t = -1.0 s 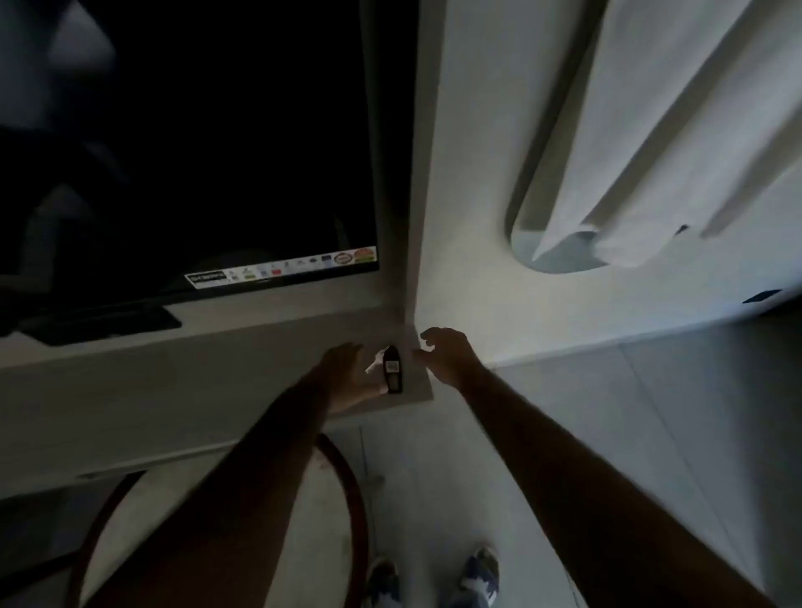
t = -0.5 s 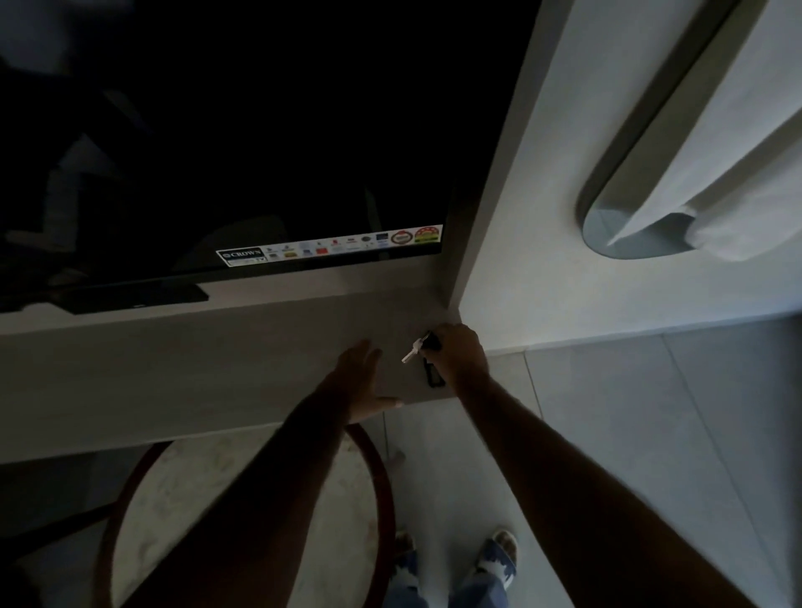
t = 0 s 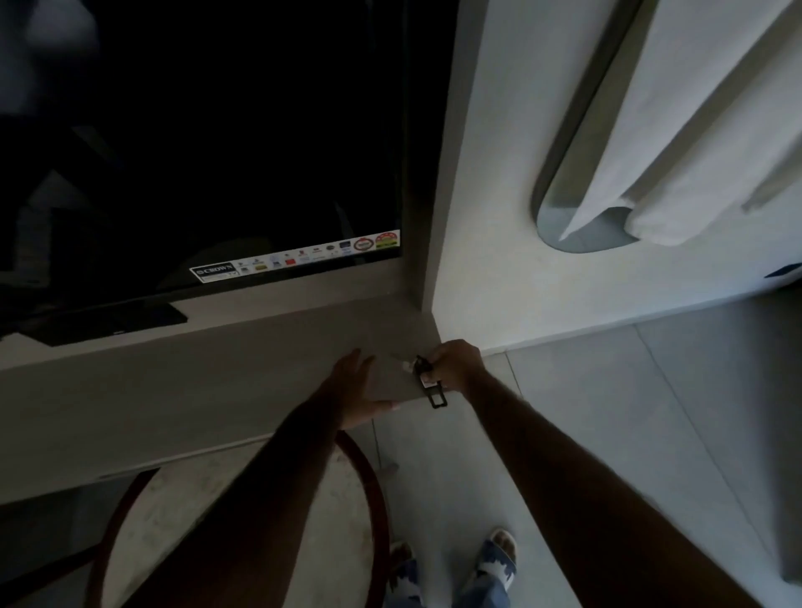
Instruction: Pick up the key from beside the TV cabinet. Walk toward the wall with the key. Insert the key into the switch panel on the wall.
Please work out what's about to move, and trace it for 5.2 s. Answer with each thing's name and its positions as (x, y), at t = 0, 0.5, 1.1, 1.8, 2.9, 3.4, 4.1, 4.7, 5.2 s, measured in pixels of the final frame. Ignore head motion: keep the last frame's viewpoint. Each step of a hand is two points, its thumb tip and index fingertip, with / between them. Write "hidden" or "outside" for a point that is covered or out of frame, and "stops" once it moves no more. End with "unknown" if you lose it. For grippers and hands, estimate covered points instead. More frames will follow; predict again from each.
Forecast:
key with black tag fob: (427, 379) (612, 327) outside outside outside outside outside outside outside
left hand: (397, 401)/(369, 350) (553, 344)/(512, 275) outside outside outside outside outside outside outside
right hand: (420, 381)/(426, 369) (604, 333)/(608, 319) outside outside outside outside outside outside outside

